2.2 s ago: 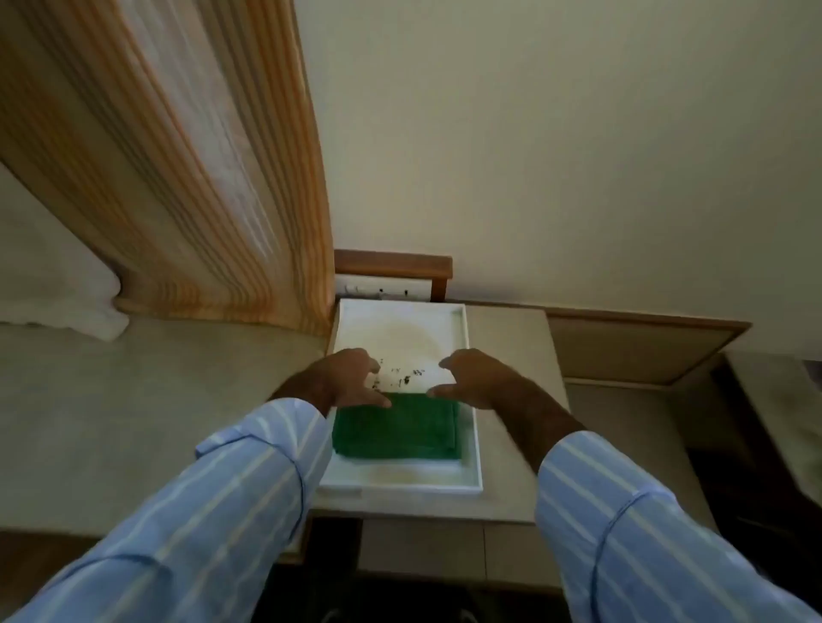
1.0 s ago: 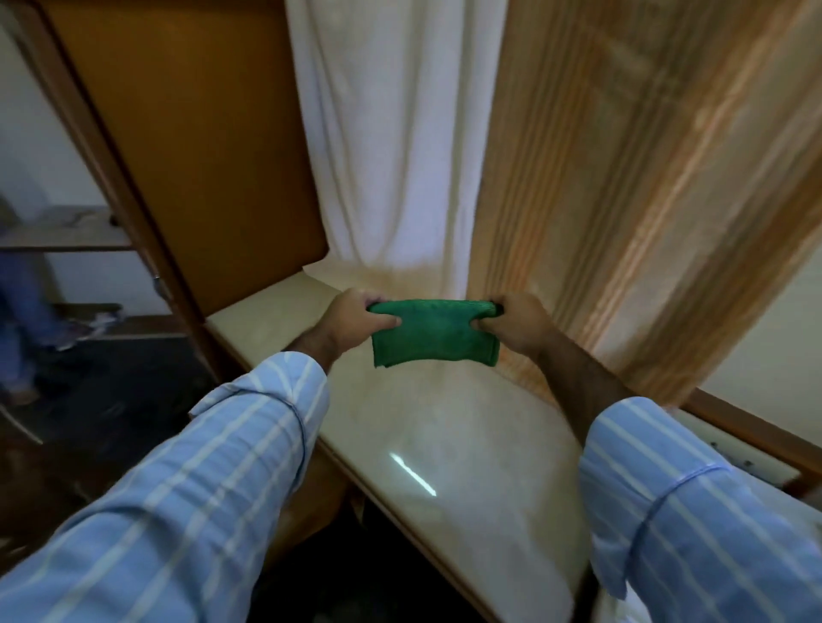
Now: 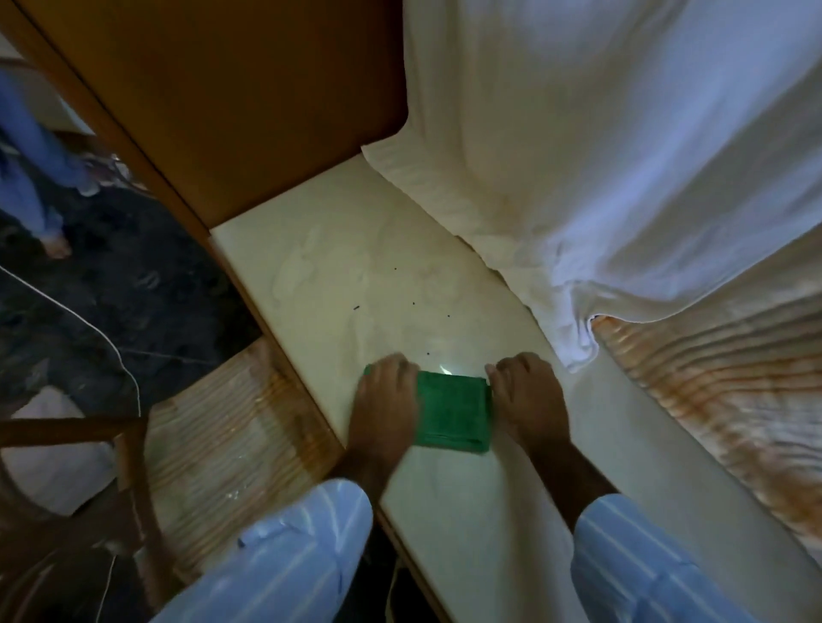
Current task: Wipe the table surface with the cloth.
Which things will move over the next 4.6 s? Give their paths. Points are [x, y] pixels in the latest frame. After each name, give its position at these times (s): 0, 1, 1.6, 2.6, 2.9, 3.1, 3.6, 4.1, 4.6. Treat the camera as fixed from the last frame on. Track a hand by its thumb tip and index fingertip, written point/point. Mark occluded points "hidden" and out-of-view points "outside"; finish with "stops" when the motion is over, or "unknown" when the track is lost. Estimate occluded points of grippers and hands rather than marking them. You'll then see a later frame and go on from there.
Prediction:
folded green cloth: [434, 410] [409, 293] [399, 280] [426, 339] [435, 304] [400, 369] [403, 297] [352, 281] [340, 317]
left hand: [416, 404]/[410, 374] [440, 319]/[416, 294] [428, 300]/[410, 282] [437, 363]/[435, 341] [458, 323]/[444, 300] [415, 396]/[409, 367] [428, 316]/[413, 297] [374, 297]/[362, 280] [358, 340]/[350, 317]
right hand: [492, 370]/[501, 384] [505, 378]/[513, 344] [504, 376]/[513, 344] [503, 373]/[514, 341] stops

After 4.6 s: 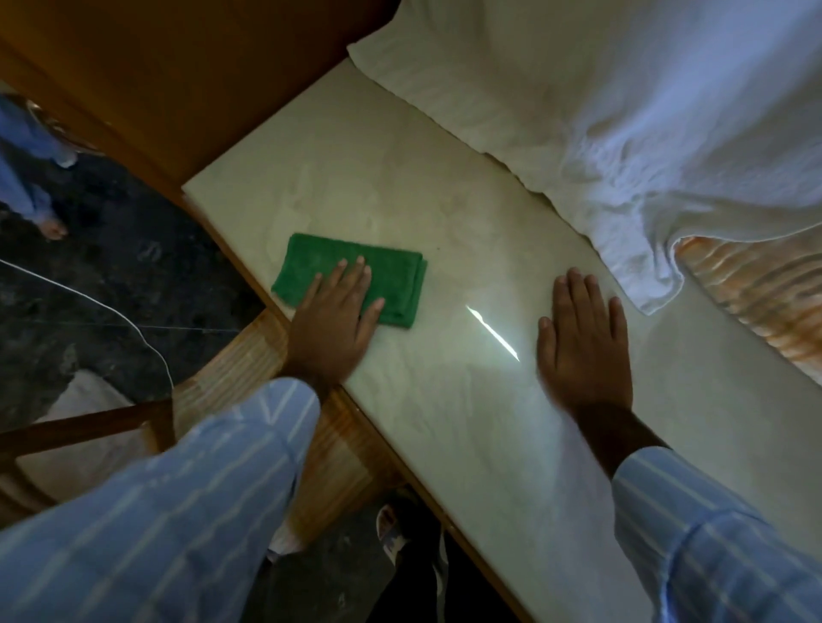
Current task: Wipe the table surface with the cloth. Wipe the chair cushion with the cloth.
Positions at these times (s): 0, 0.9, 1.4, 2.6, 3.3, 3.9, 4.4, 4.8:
folded green cloth: [351, 277] [413, 222] [338, 246] [408, 198] [359, 275] [437, 287] [408, 294] [240, 369]
left hand: [377, 303]/[364, 274] [441, 240]/[426, 218] [366, 259]/[351, 239] [447, 219]/[418, 192] [404, 289]/[368, 265] [413, 267]/[398, 253] [354, 297]/[352, 301] [208, 399]/[206, 386]
right hand: [550, 320]/[570, 278] [551, 321]/[569, 278] [551, 320]/[570, 278] [552, 320]/[570, 278] [550, 320]/[570, 278] [480, 295]/[497, 303] [430, 293]/[432, 276] [267, 360]/[258, 350]

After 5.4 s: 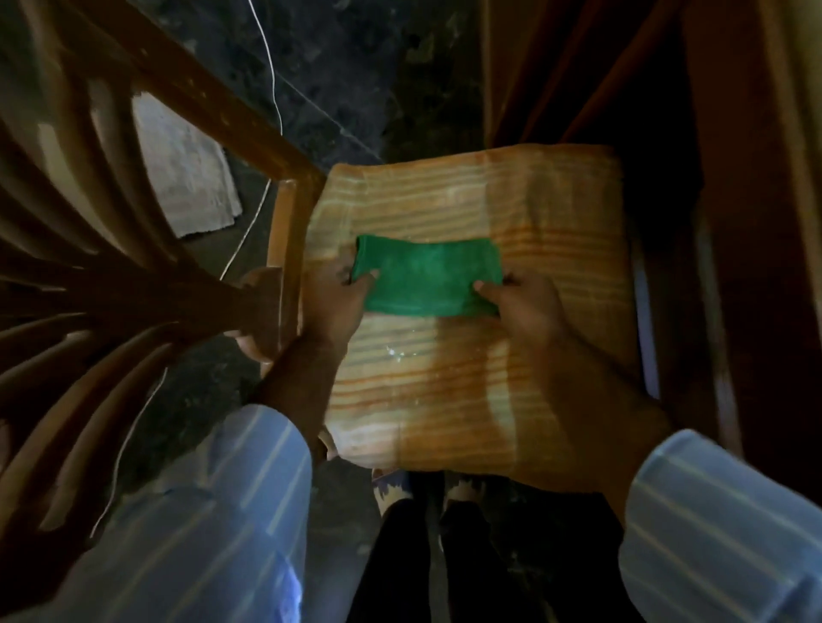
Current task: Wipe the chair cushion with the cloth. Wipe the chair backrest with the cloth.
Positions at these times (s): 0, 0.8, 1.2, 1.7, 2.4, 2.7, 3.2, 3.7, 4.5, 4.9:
folded green cloth: [428, 276] [417, 230] [419, 452] [451, 192] [467, 432] [447, 363] [414, 255] [413, 318] [311, 206] hidden
left hand: [375, 276]/[373, 264] [410, 247]/[423, 222] [398, 481]/[418, 443] [414, 216]/[417, 184] [460, 468]/[474, 440] unknown
right hand: [473, 288]/[475, 285] [528, 280]/[557, 247] [526, 281]/[556, 245] [534, 297]/[564, 261] [537, 297]/[564, 261] unknown

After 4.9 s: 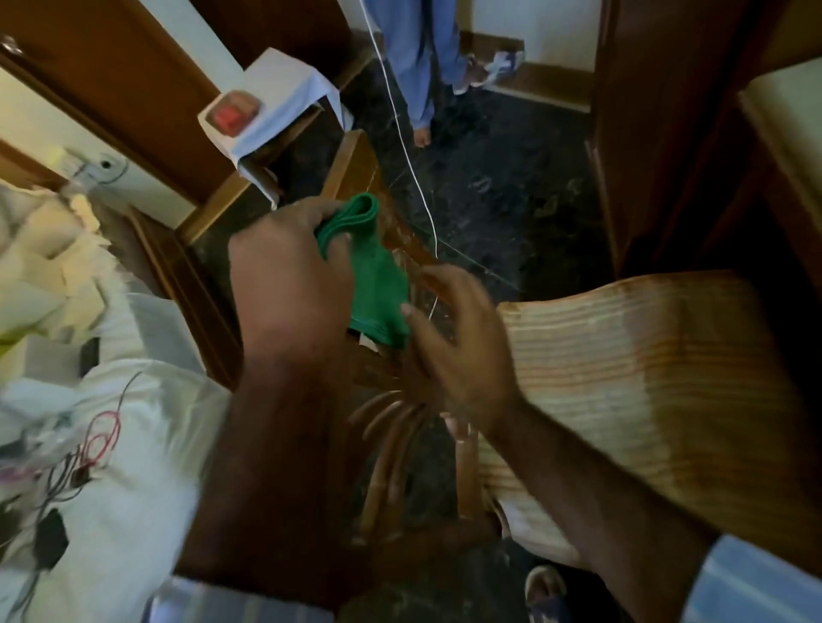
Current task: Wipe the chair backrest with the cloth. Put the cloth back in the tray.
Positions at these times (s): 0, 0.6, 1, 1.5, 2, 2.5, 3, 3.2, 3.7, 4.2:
folded green cloth: [367, 272] [385, 193] [451, 274] [373, 245] [410, 255] [728, 280] hidden hidden hidden hidden
left hand: [337, 227]/[334, 189] [387, 259]/[321, 200] [394, 242]/[323, 183] [342, 220]/[318, 184] [310, 228]/[328, 208] [562, 276]/[590, 272] unknown
right hand: [405, 302]/[420, 270] [359, 230]/[390, 191] [416, 274]/[446, 264] [347, 305]/[353, 245] [485, 265]/[463, 265] outside unknown

